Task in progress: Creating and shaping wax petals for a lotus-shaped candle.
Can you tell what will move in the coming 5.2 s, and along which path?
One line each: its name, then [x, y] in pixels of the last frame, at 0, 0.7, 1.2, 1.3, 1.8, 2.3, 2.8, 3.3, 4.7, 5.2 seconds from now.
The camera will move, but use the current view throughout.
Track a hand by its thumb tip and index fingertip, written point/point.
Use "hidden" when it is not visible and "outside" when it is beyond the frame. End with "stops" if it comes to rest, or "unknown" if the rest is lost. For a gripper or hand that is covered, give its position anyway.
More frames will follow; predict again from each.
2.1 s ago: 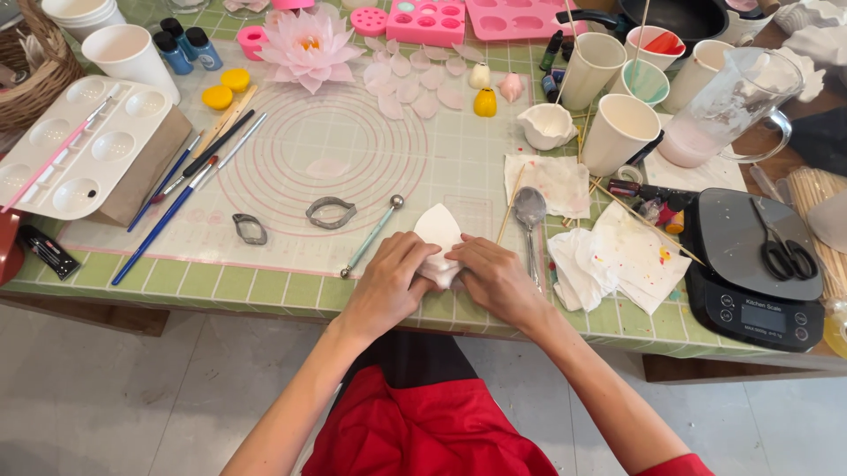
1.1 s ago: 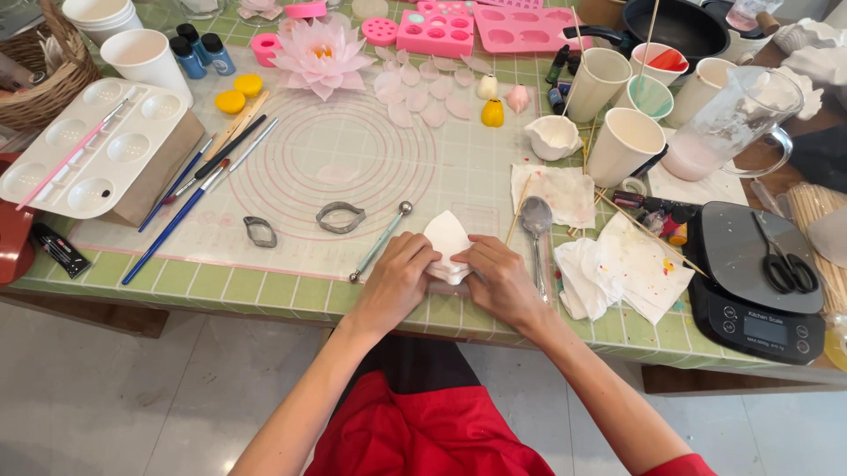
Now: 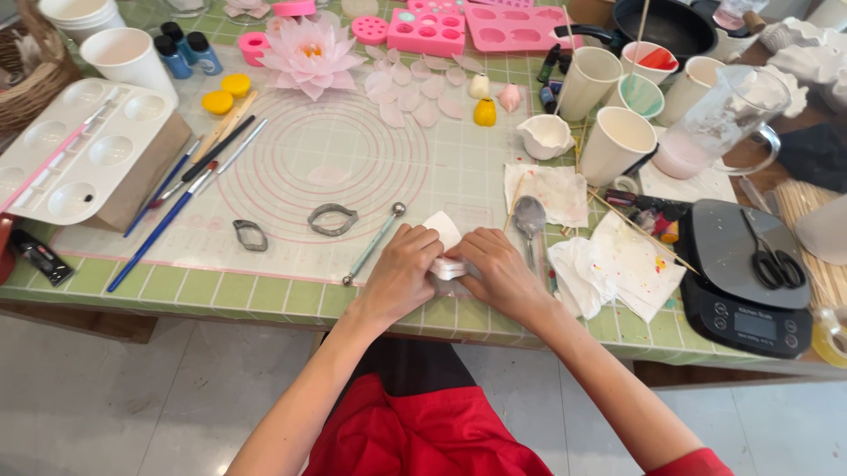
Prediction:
white silicone petal mold: [443, 245] [450, 248] [449, 247] [448, 246] [448, 256] [450, 249] [449, 247] [447, 261] [445, 254] [443, 262]
left hand: [431, 267]/[441, 258] [435, 271]/[442, 254] [436, 265]/[446, 258] [439, 264]/[446, 258] [432, 280]/[445, 251] [434, 271]/[441, 259] [456, 271]/[449, 255] [465, 332]/[444, 284] [441, 231]/[439, 242] [430, 207]/[433, 215]
right hand: [463, 275]/[453, 256] [468, 272]/[456, 258] [463, 278]/[452, 249] [464, 270]/[452, 248] [468, 267]/[453, 251] [472, 276]/[457, 246] [475, 267]/[460, 257] [476, 282]/[460, 264] [455, 273]/[439, 279] [504, 280]/[486, 281]

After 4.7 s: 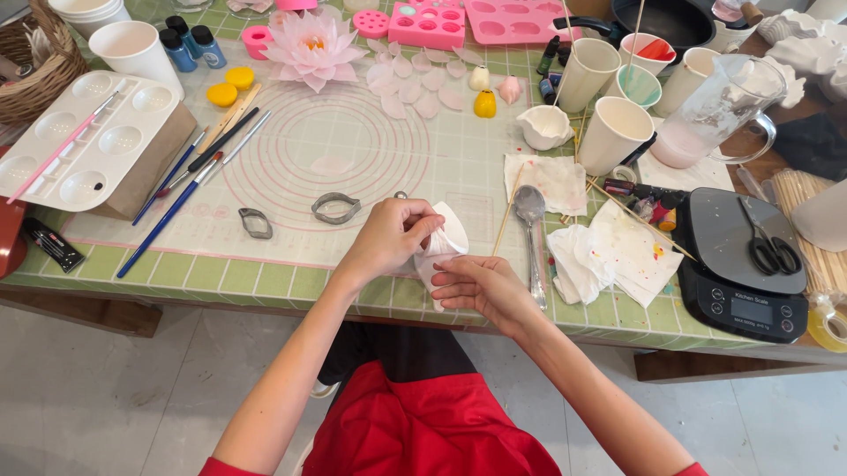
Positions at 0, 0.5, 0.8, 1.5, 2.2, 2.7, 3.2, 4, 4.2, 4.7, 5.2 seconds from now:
white silicone petal mold: [443, 243] [442, 249] [445, 261] stops
pale pink wax petal: hidden [488, 264] [520, 263] [464, 255] [468, 264] [480, 235] [478, 225] [476, 228] stops
teal ball-tipped modeling tool: [381, 222] [381, 222] [381, 222] [381, 222] [380, 222] [380, 221] [366, 198] [446, 223] stops
left hand: [439, 220]/[437, 231] [428, 197]/[431, 205] [468, 279]/[494, 234] [457, 241]/[465, 235] [434, 262]/[468, 247] [417, 236]/[419, 221] [364, 217]/[358, 213] [434, 246]/[431, 242] [435, 245]/[430, 242] [440, 246]/[425, 246] [436, 232]/[419, 244]
right hand: [454, 262]/[438, 269] [502, 269]/[484, 270] [538, 289]/[524, 288] [506, 204]/[437, 212] [509, 211]/[438, 214] [528, 185]/[451, 166] [523, 175]/[454, 159] [532, 182]/[444, 170] [535, 184]/[444, 170] [541, 186]/[460, 175] [537, 186]/[461, 175]

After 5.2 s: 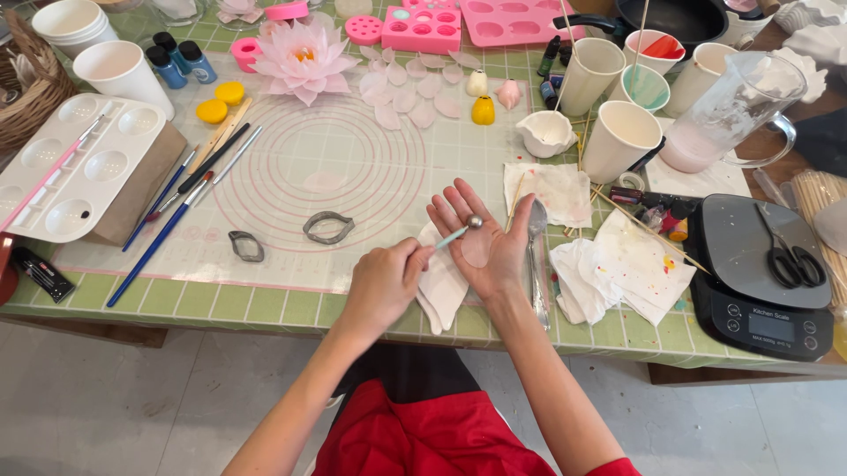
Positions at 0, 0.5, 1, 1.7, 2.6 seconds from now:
teal ball-tipped modeling tool: [431, 250] [413, 249] [415, 253] [423, 261] [430, 262]
left hand: [431, 249]/[414, 261] [418, 255]/[406, 253] [420, 260]/[403, 264] [422, 267]/[406, 273] [425, 268]/[422, 272]

